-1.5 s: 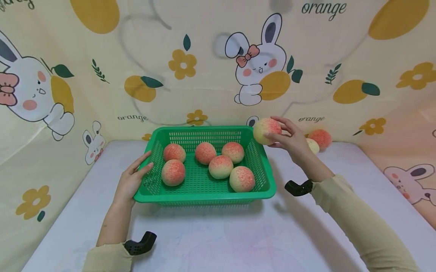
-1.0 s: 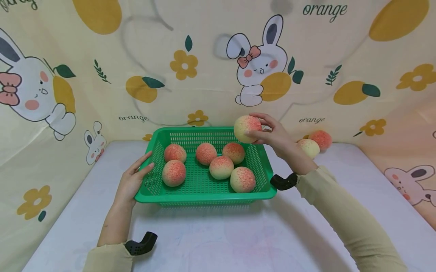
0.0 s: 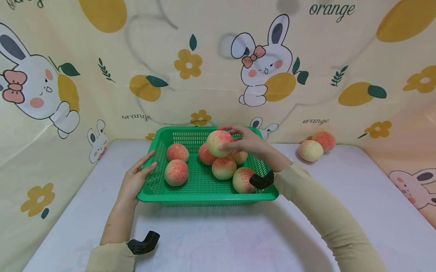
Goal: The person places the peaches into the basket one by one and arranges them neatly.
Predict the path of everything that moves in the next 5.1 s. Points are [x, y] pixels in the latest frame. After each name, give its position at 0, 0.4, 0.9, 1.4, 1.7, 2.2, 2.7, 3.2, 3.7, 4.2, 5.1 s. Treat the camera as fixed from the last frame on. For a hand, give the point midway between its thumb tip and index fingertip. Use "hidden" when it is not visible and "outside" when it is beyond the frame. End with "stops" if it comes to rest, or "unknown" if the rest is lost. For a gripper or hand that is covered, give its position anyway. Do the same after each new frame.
pink and yellow peach: [220, 144] [209, 150] [205, 155] [202, 160] [200, 163] [198, 169] stops
right hand: [223, 138] [212, 146] [206, 151] [202, 156] [200, 159] [205, 161] [214, 153] [229, 148] [250, 145] [267, 141] [295, 135]

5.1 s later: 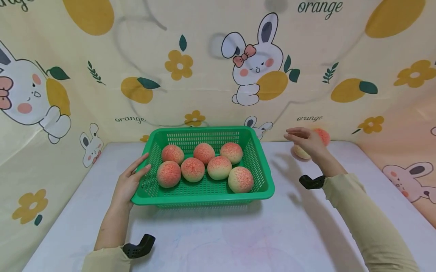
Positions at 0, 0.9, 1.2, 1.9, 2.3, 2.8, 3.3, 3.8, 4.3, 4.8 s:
pink and yellow peach: [302, 150] [302, 150] [304, 148] [303, 154] [305, 157] [304, 161] [291, 158] [284, 154] [277, 151] [273, 147]
right hand: [289, 133] [302, 136] [302, 139] [306, 146] [307, 150] [307, 154] [295, 151] [287, 149] [283, 144] [281, 140]

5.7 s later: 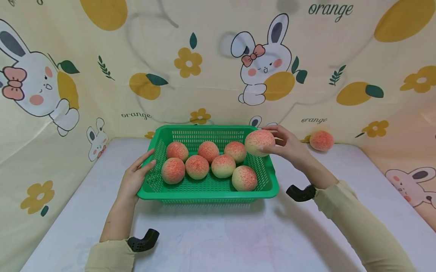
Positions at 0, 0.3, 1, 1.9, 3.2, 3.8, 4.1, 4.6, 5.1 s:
pink and yellow peach: [260, 143] [249, 144] [223, 158] [199, 177] [187, 186] stops
right hand: [264, 138] [254, 141] [225, 155] [202, 174] [191, 181] [194, 178] [200, 170] [215, 161] [235, 146]

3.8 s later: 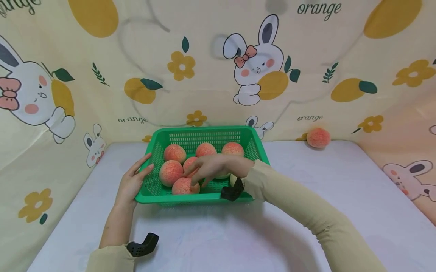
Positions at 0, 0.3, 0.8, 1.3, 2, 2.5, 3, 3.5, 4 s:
right hand: [191, 180] [197, 172] [211, 162] [231, 147] [260, 135] [276, 132] [293, 132] [305, 134] [317, 137]

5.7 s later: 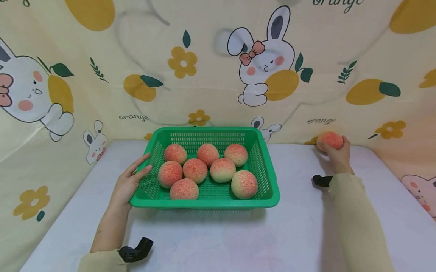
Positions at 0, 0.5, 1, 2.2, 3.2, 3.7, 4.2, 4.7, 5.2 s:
reddish pink peach: [330, 142] [329, 144] [325, 148] [321, 160] [303, 148] [293, 142] [276, 143] [248, 155] [233, 165]
right hand: [336, 138] [335, 138] [332, 142] [325, 157] [307, 144] [296, 137] [277, 139] [249, 153] [233, 166]

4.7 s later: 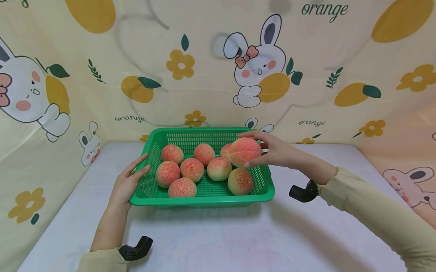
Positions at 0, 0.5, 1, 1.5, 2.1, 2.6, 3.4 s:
reddish pink peach: [245, 153] [230, 163] [222, 175] [216, 188] stops
right hand: [245, 150] [231, 164] [223, 175] [222, 182] [232, 171] [246, 163] [274, 160]

